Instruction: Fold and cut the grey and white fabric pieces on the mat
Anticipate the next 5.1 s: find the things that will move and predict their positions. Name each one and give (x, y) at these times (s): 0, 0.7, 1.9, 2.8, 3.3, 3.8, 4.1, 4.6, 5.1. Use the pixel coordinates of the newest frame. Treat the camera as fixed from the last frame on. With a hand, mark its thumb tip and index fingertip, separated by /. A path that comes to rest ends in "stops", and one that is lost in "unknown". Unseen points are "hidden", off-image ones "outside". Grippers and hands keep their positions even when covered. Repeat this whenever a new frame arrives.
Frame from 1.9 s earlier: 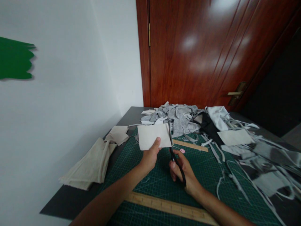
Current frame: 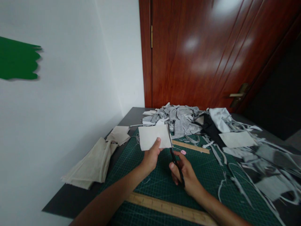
off-white fabric rectangle: (155, 137) (155, 137) (167, 147) (163, 147) stops
black tailor's scissors: (173, 156) (173, 156) (188, 144) (176, 156) (174, 155) stops
left hand: (160, 138)/(157, 131) (160, 137)/(158, 131) (170, 150)/(169, 138) (159, 134)/(160, 130) stops
right hand: (169, 163)/(169, 154) (169, 163)/(169, 154) (178, 151)/(185, 140) (176, 166)/(171, 150) (171, 163)/(169, 153) stops

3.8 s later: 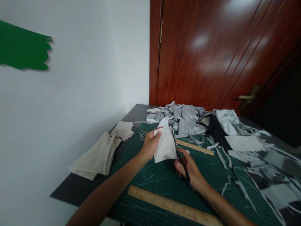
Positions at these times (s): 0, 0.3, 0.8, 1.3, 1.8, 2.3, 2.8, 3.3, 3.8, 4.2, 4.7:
off-white fabric rectangle: (165, 144) (165, 144) (165, 144) (165, 144) (165, 144) (166, 144) (169, 149) (170, 147) (172, 142) (151, 129) (146, 123)
black tailor's scissors: (178, 153) (178, 153) (178, 153) (177, 153) (178, 154) (185, 150) (185, 146) (190, 145) (196, 142) (173, 156) (165, 168)
left hand: (164, 131)/(164, 128) (164, 130)/(164, 129) (164, 130)/(164, 129) (164, 131)/(164, 129) (163, 130)/(164, 129) (165, 131)/(165, 129) (168, 134)/(169, 132) (157, 124)/(168, 132) (173, 140)/(173, 137) (145, 120)/(151, 120) (135, 116)/(147, 114)
right hand: (174, 161)/(173, 152) (175, 160)/(173, 152) (174, 160)/(173, 152) (174, 161)/(173, 152) (173, 160)/(173, 152) (178, 154)/(182, 145) (176, 155)/(182, 144) (181, 150)/(188, 141) (186, 147)/(193, 139) (173, 173)/(169, 156) (174, 189)/(163, 169)

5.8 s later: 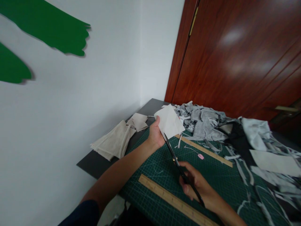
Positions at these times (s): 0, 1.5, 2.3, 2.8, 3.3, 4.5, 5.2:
off-white fabric rectangle: (169, 122) (169, 123) (169, 123) (168, 122) (169, 122) (179, 129) (178, 130)
left hand: (159, 115)/(170, 113) (151, 115)/(167, 111) (151, 116)/(167, 112) (154, 115)/(166, 111) (158, 116)/(169, 113) (169, 123)/(174, 120) (165, 121)/(174, 118)
right hand: (182, 188)/(174, 167) (178, 185)/(173, 168) (175, 186)/(172, 169) (176, 185)/(173, 170) (182, 182)/(174, 169) (182, 179)/(177, 165) (180, 177)/(176, 165)

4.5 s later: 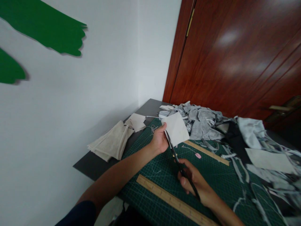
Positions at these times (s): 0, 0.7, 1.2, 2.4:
left hand: (166, 123)/(172, 120) (162, 121)/(171, 118) (162, 121)/(172, 119) (159, 120)/(171, 118)
right hand: (179, 178)/(174, 164) (177, 177)/(174, 165) (176, 178)/(173, 167) (172, 178)/(171, 168)

